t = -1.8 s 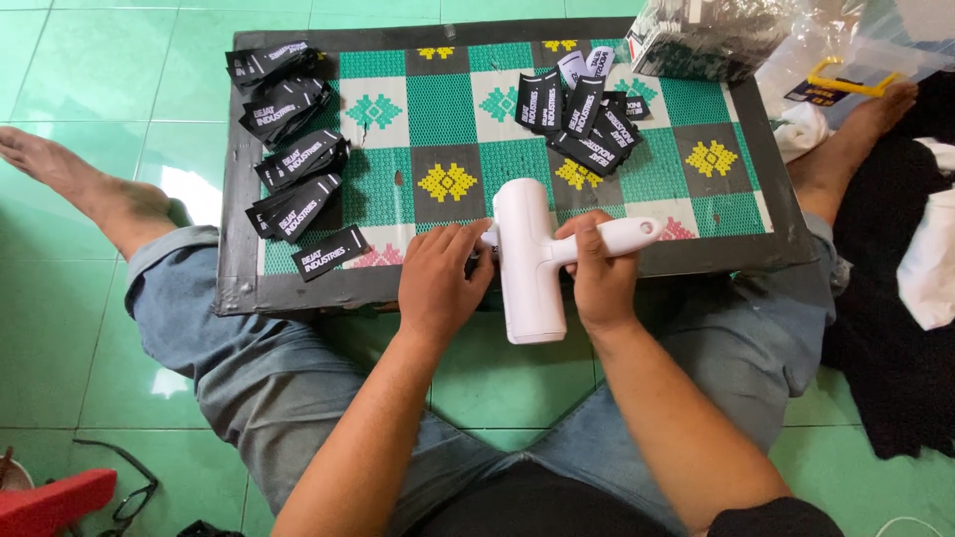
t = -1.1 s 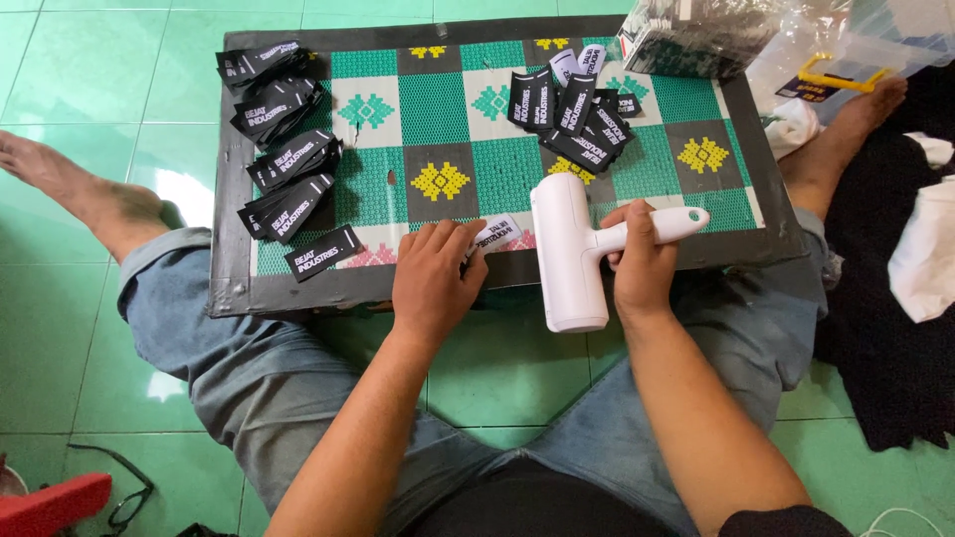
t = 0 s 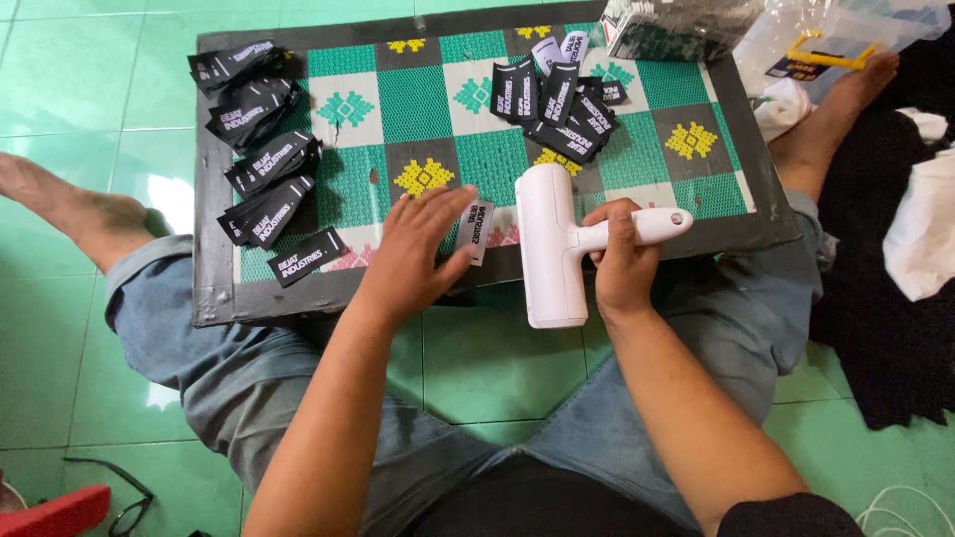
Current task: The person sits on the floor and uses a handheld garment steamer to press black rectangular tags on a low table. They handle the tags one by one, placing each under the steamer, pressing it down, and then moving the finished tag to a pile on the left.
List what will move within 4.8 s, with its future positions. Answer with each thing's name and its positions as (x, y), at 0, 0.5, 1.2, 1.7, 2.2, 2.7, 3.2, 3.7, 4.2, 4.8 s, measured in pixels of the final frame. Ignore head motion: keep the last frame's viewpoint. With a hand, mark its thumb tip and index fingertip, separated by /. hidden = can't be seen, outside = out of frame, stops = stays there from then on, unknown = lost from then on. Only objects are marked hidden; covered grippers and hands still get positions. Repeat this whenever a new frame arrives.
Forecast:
white handheld roller-shaped steamer: (570, 243) (578, 231) (516, 228) (519, 229) (527, 231) (524, 236) (521, 238) (529, 236) (537, 235) (537, 239)
right hand: (622, 207)/(589, 225) (638, 191)/(600, 209) (552, 181)/(528, 206) (545, 183)/(530, 207) (563, 185)/(539, 209) (551, 191)/(536, 215) (552, 195)/(533, 219) (570, 191)/(546, 214) stops

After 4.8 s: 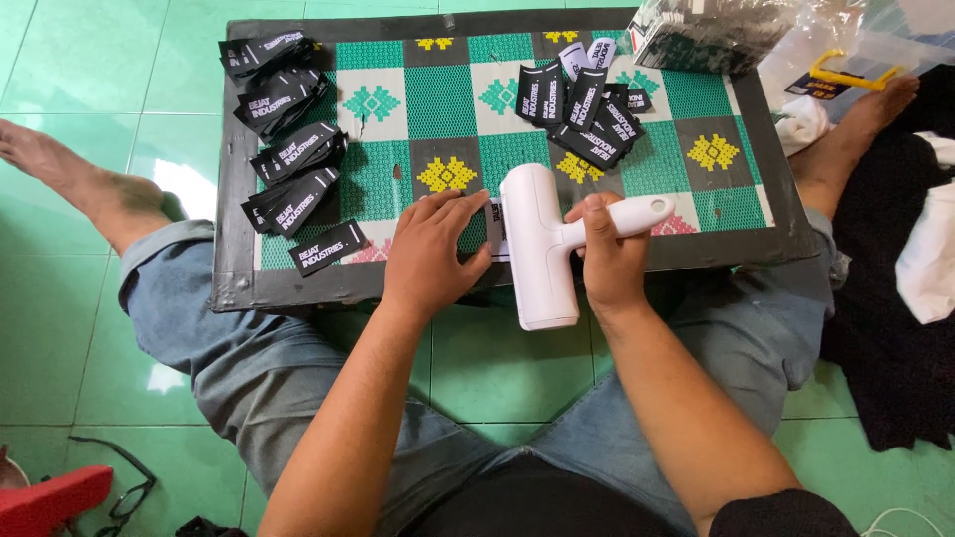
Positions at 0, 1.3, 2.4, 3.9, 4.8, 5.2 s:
right hand: (595, 198)/(572, 221) (589, 203)/(566, 226) (586, 203)/(564, 227) (580, 208)/(555, 234) (593, 200)/(568, 225) (593, 197)/(571, 220)

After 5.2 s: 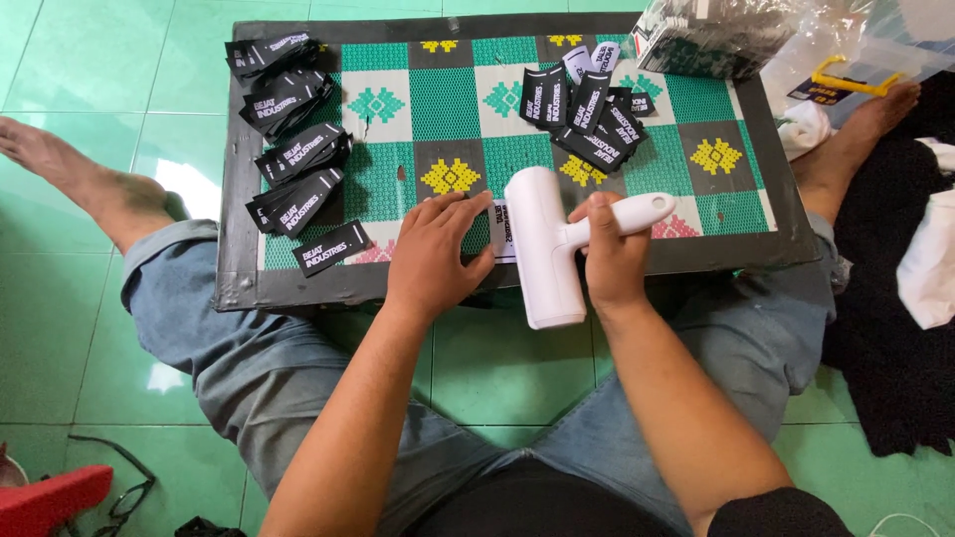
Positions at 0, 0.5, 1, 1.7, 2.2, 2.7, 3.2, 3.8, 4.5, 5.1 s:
white handheld roller-shaped steamer: (563, 240) (576, 233) (563, 228) (576, 227) (552, 236) (550, 232) (578, 232) (569, 235) (565, 240) (605, 214)
black printed tag with white back: (501, 231) (504, 220) (497, 215) (503, 221) (494, 221) (492, 220) (505, 221) (503, 222) (502, 223) (511, 248)
left hand: (490, 250)/(488, 198) (493, 243)/(485, 211) (493, 248)/(493, 219) (490, 245)/(490, 230) (487, 241)/(487, 232) (488, 240)/(486, 233) (487, 240)/(487, 233) (486, 241)/(487, 235) (488, 242)/(489, 235) (502, 274)/(491, 252)
right hand: (597, 198)/(575, 221) (628, 190)/(595, 209) (620, 187)/(583, 206) (621, 184)/(593, 205) (588, 196)/(568, 216) (589, 192)/(566, 213) (618, 189)/(596, 209) (605, 194)/(584, 212) (601, 201)/(578, 221) (667, 174)/(626, 193)

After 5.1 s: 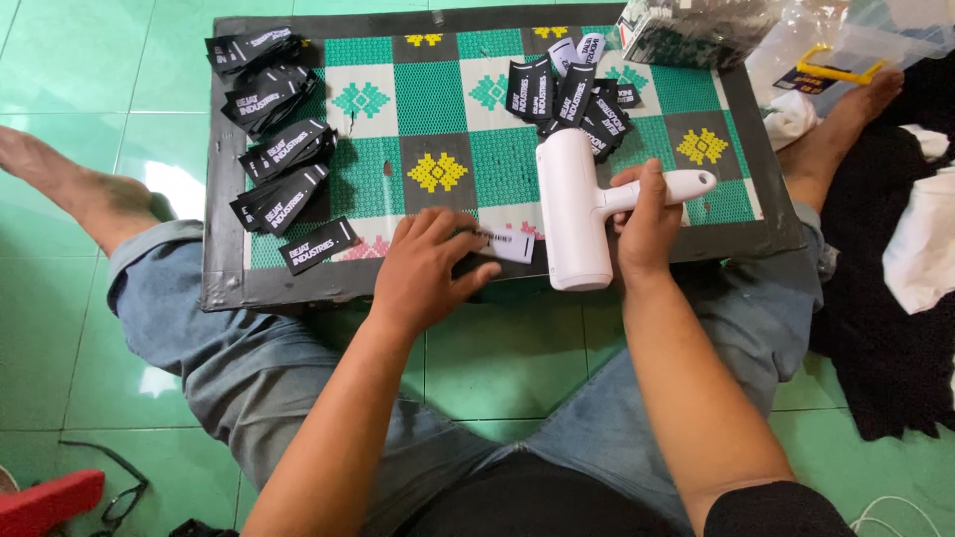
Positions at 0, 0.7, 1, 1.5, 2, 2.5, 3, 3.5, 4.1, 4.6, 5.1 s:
black printed tag with white back: (500, 242) (460, 232) (461, 233) (375, 230) (344, 234) (320, 247) stops
black printed tag: (524, 88) (524, 88) (524, 88) (524, 88) (524, 88) (531, 88) (535, 90) (513, 96) (508, 180) (505, 188) (485, 195)
left hand: (492, 268)/(481, 246) (435, 237)/(431, 200) (439, 249)/(442, 214) (354, 246)/(351, 206) (368, 219)/(372, 196) (526, 102)/(494, 69) (527, 103)/(495, 80) (495, 120)/(492, 91) (488, 242)/(494, 205) (487, 247)/(486, 221) (469, 219)/(471, 168)
right hand: (654, 164)/(615, 185) (661, 165)/(617, 186) (661, 166)/(615, 187) (659, 168)/(614, 189) (665, 168)/(618, 190) (651, 180)/(616, 202) (650, 180)/(615, 204) (645, 187)/(612, 207) (651, 178)/(610, 199) stops

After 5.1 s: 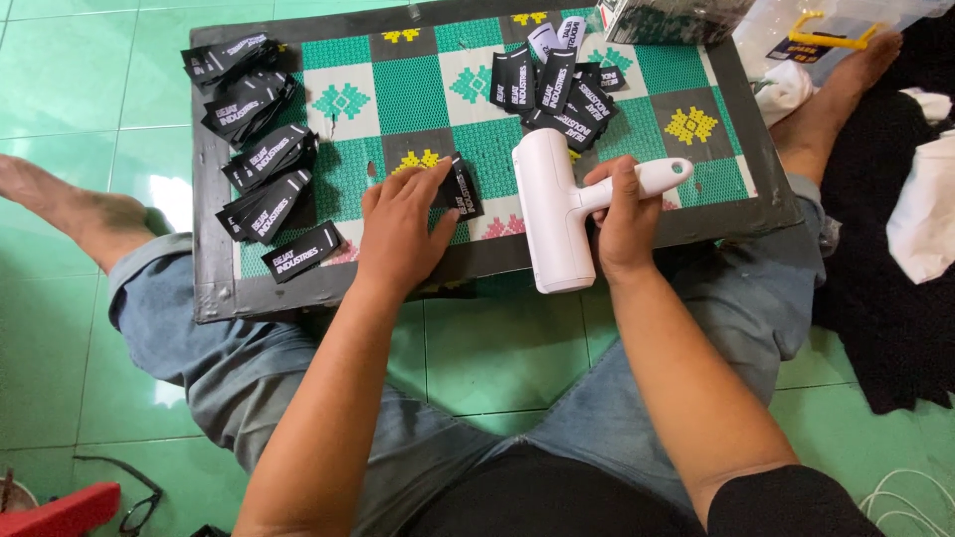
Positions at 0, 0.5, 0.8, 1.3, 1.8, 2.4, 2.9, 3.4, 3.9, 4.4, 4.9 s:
white handheld roller-shaped steamer: (573, 204) (578, 198) (539, 212) (540, 215) (534, 211) (551, 208) (554, 207) (556, 206) (564, 202) (535, 212) (552, 206)
black printed tag: (463, 188) (499, 212) (480, 215) (486, 216) stops
left hand: (451, 214)/(448, 162) (490, 243)/(483, 172) (487, 241)/(474, 168) (488, 241)/(454, 149) (489, 242)/(466, 156) (490, 240)/(475, 164) stops
right hand: (627, 159)/(589, 183) (647, 159)/(601, 180) (594, 172)/(561, 192) (570, 167)/(550, 193) (549, 165)/(542, 193) (568, 160)/(558, 187) (568, 157)/(560, 186) (570, 157)/(563, 187) (588, 154)/(570, 183) (544, 163)/(540, 193) (564, 157)/(558, 188)

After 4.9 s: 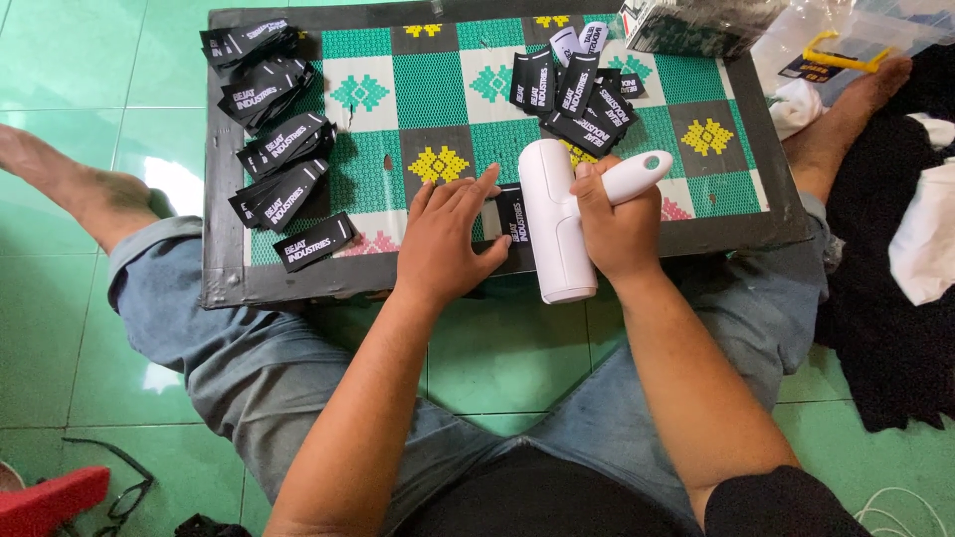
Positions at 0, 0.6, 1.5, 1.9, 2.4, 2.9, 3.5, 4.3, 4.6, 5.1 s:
white handheld roller-shaped steamer: (573, 209) (581, 204) (591, 208) (571, 208) (564, 213) (600, 206) (553, 219) (573, 209) (551, 209) (555, 214)
black printed tag: (513, 215) (514, 213) (514, 213) (510, 216) (508, 218) (513, 212) (503, 216) (510, 217) (494, 219) (500, 219)
left hand: (504, 241)/(496, 168) (503, 241)/(496, 167) (502, 243)/(494, 171) (503, 243)/(495, 172) (503, 242)/(494, 174) (503, 241)/(494, 171) (504, 243)/(492, 171) (503, 244)/(492, 170) (501, 241)/(473, 150) (501, 242)/(481, 155)
right hand: (589, 161)/(580, 191) (611, 157)/(591, 182) (612, 159)/(598, 188) (597, 161)/(578, 188) (579, 165)/(570, 193) (623, 157)/(610, 187) (575, 169)/(561, 202) (618, 162)/(589, 186) (592, 167)/(567, 187) (578, 173)/(568, 188)

